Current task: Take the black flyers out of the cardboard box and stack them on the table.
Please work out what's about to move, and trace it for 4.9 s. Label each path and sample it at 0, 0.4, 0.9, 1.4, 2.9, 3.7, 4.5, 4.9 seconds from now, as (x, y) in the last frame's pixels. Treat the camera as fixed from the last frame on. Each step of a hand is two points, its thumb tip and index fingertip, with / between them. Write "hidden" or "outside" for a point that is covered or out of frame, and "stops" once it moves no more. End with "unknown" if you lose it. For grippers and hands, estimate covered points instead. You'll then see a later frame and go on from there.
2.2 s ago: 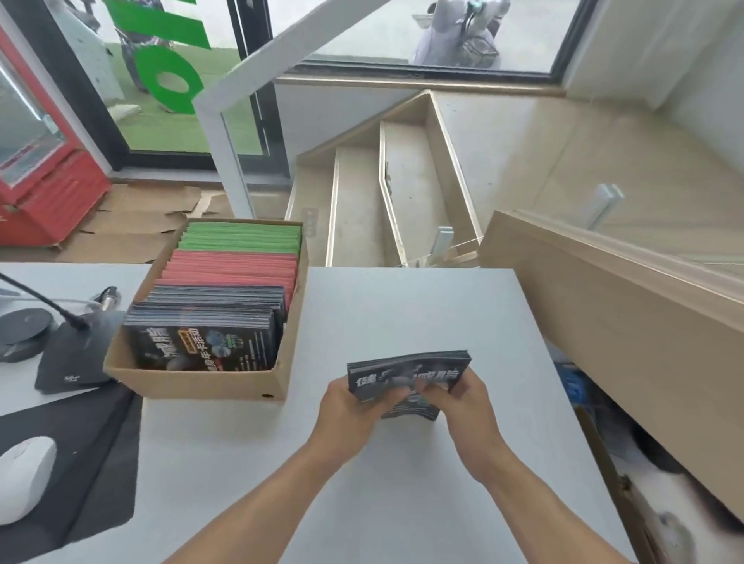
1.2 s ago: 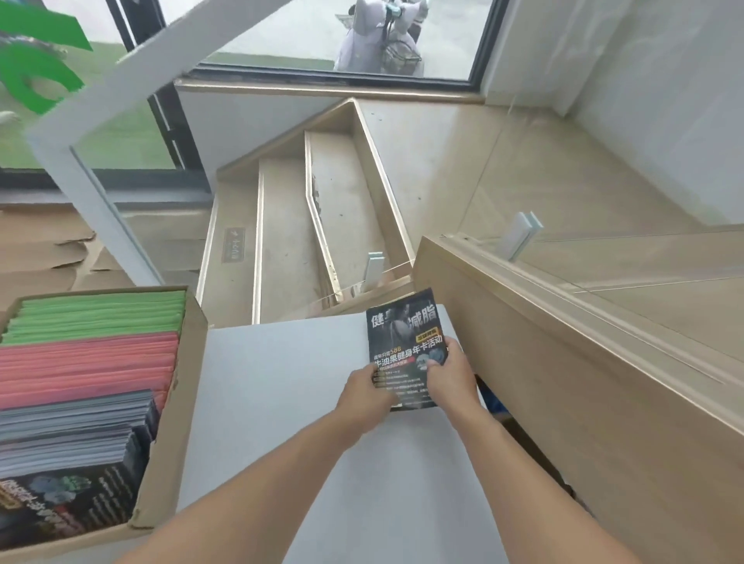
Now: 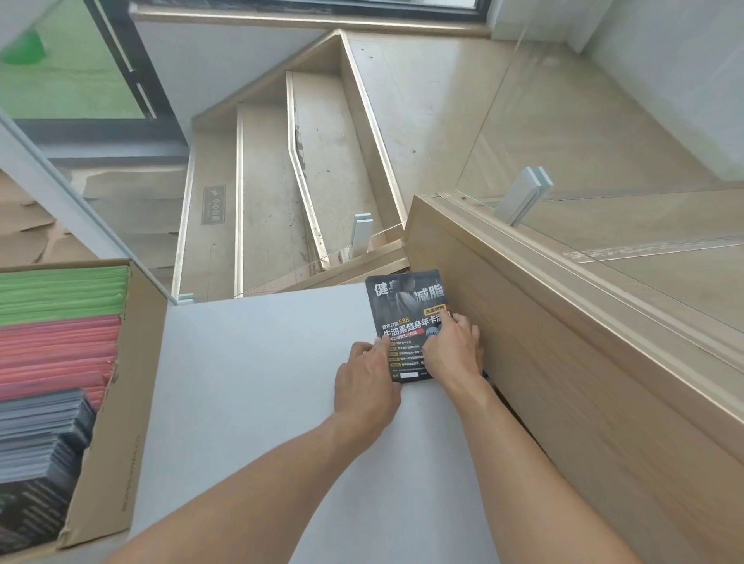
bundle of black flyers: (23, 514) (23, 514) (23, 514) (23, 514) (23, 514) outside outside outside
left hand: (390, 378)/(391, 340) (384, 385)/(387, 338) (404, 378)/(361, 327) (399, 373)/(381, 334) outside outside outside outside
right hand: (438, 340)/(438, 317) (439, 338)/(439, 314) (373, 294)/(380, 259) (376, 296)/(374, 273) (20, 504)/outside (4, 514)/outside (16, 521)/outside outside

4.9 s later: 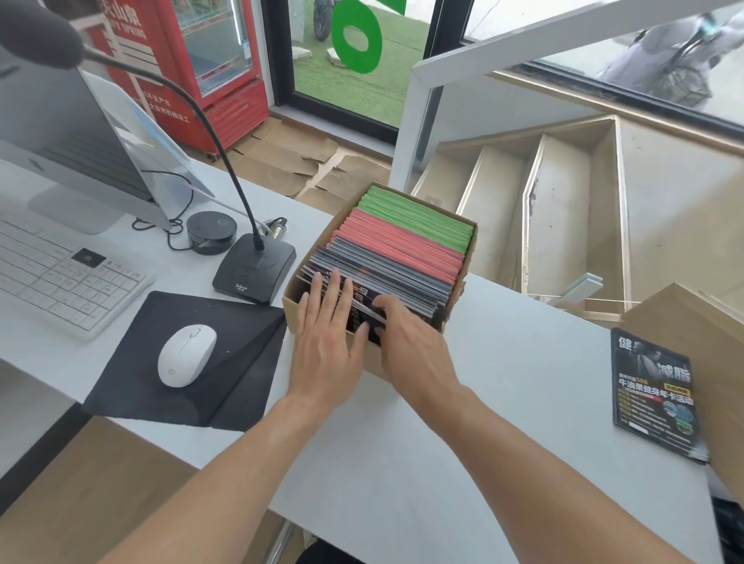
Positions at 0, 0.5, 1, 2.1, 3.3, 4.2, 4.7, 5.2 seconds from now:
bundle of black flyers: (360, 316) (452, 288) (563, 404) (557, 411) (641, 393) (643, 394) (643, 395) (649, 394)
left hand: (362, 320)/(344, 279) (413, 302)/(337, 254) (549, 407)/(566, 401) (578, 404)/(563, 403) (636, 377)/(634, 364) (647, 449)/(602, 359) (632, 421)/(627, 367) (633, 429)/(605, 367)
right hand: (382, 325)/(376, 300) (509, 316)/(508, 293) (605, 410)/(621, 392) (585, 427)/(584, 414) (668, 405)/(703, 384) (623, 336)/(630, 339) (616, 335)/(618, 327) (621, 326)/(628, 314)

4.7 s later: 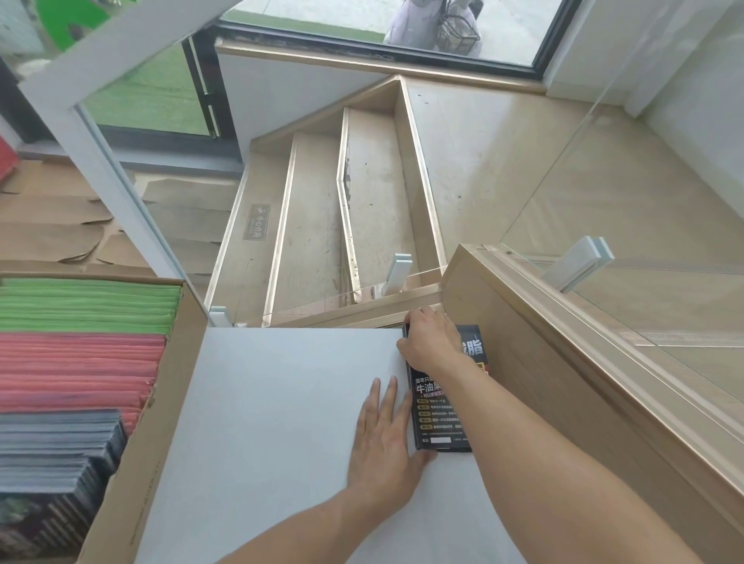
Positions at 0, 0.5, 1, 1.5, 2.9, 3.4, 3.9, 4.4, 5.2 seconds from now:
bundle of black flyers: (35, 524) (35, 524) (35, 524) (25, 489) outside (296, 497) (326, 523) (376, 459) (444, 386)
left hand: (431, 439)/(413, 378) (432, 450)/(398, 383) (145, 470)/(126, 437) outside outside (248, 533)/(264, 523) (290, 543)/(302, 520) (341, 443)/(349, 422) (453, 455)/(396, 365)
right hand: (406, 335)/(410, 322) (401, 330)/(409, 310) (196, 464)/(182, 435) (22, 539)/(17, 480) (34, 516)/outside (319, 526)/(315, 491) (337, 552)/(342, 500) (398, 459)/(403, 424) (448, 357)/(472, 318)

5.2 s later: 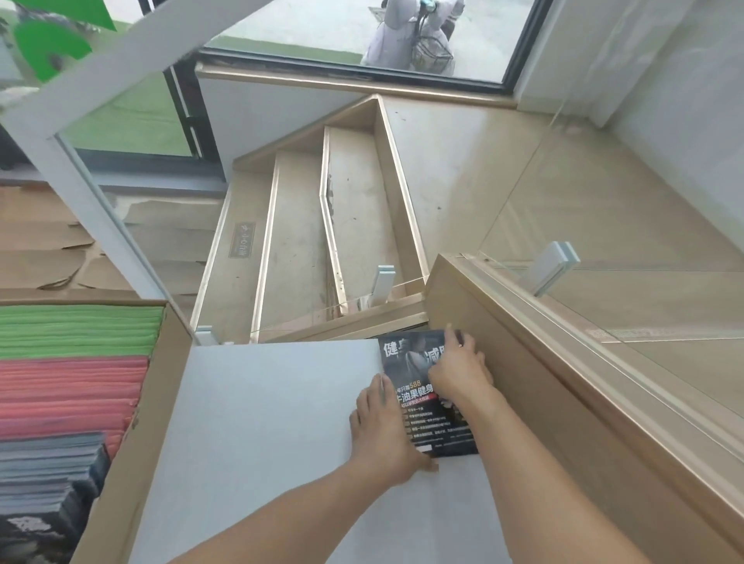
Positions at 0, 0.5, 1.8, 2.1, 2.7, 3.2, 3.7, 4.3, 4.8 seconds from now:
bundle of black flyers: (29, 538) (29, 538) (29, 538) (29, 538) (29, 538) outside outside outside (314, 486)
left hand: (439, 459)/(380, 373) (429, 442)/(391, 374) (364, 443)/(336, 386) (232, 484)/(222, 431) outside outside outside outside (262, 514)/(275, 497)
right hand: (430, 363)/(451, 324) (430, 353)/(438, 328) (372, 375)/(360, 336) (242, 430)/(229, 393) outside outside outside (169, 552)/(172, 433) (331, 497)/(336, 462)

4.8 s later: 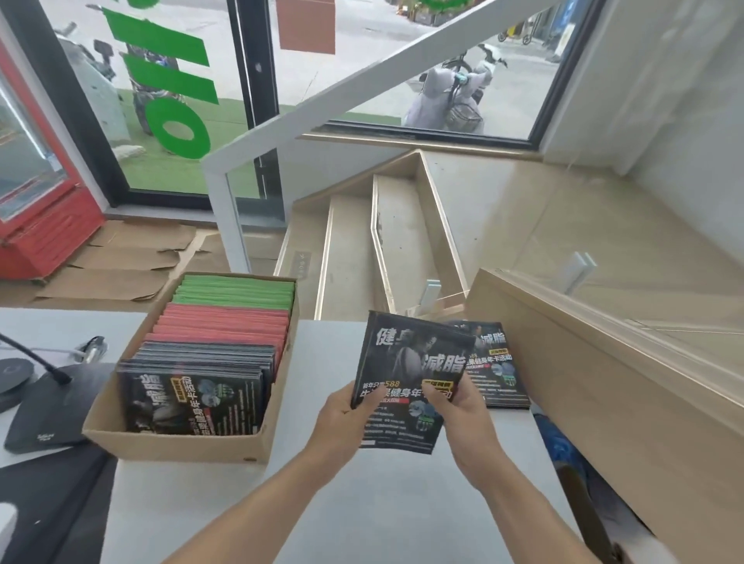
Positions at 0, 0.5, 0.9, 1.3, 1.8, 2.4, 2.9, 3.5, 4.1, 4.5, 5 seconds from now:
bundle of black flyers: (410, 383) (405, 406) (404, 405) (478, 350) (477, 361) stops
bundle of black flyers: (192, 404) (192, 404) (192, 404) (192, 404) (192, 404) (192, 404) (192, 404) (192, 404) (192, 404) (197, 402) (208, 354)
left hand: (385, 385)/(388, 384) (389, 402)/(383, 389) (386, 394)/(388, 385) (458, 363)/(448, 349) (485, 404)/(447, 356) (468, 396)/(449, 355) (471, 398)/(440, 356) (243, 380)/(244, 352) (177, 406)/(142, 366) (178, 409)/(146, 373) (164, 385)/(84, 371)
right hand: (424, 386)/(425, 368) (416, 416)/(418, 399) (421, 416)/(419, 390) (501, 345)/(506, 330) (484, 356)/(504, 326) (476, 327)/(471, 319) (473, 320)/(468, 300) (287, 369)/(267, 356) (223, 414)/(223, 369) (226, 417)/(204, 397) (257, 355)/(240, 341)

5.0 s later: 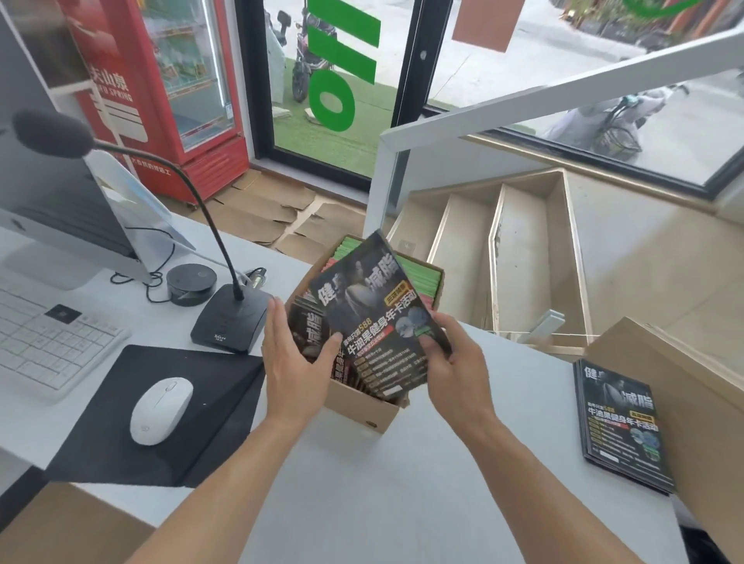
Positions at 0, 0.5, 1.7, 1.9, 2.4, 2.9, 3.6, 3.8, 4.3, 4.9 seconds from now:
bundle of black flyers: (378, 317) (496, 382) (631, 413) (633, 411) (620, 416) (624, 422) stops
bundle of black flyers: (314, 337) (314, 337) (314, 337) (314, 337) (314, 337) (314, 337) (314, 337) (314, 337) (344, 353) (352, 338)
left hand: (337, 332)/(279, 297) (481, 376)/(492, 367) (625, 414)/(613, 389) (631, 419)/(622, 393) (636, 429)/(595, 387) (600, 403)/(584, 360) (338, 355)/(336, 308) (337, 356)/(334, 309) (335, 359)/(331, 316) (348, 346)/(293, 291)
right hand: (427, 334)/(417, 316) (529, 425)/(536, 412) (675, 437)/(673, 416) (674, 439)/(679, 421) (651, 446)/(642, 430) (624, 402)/(623, 376) (378, 365)/(374, 333) (382, 374)/(376, 339) (380, 377)/(369, 348) (399, 336)/(387, 325)

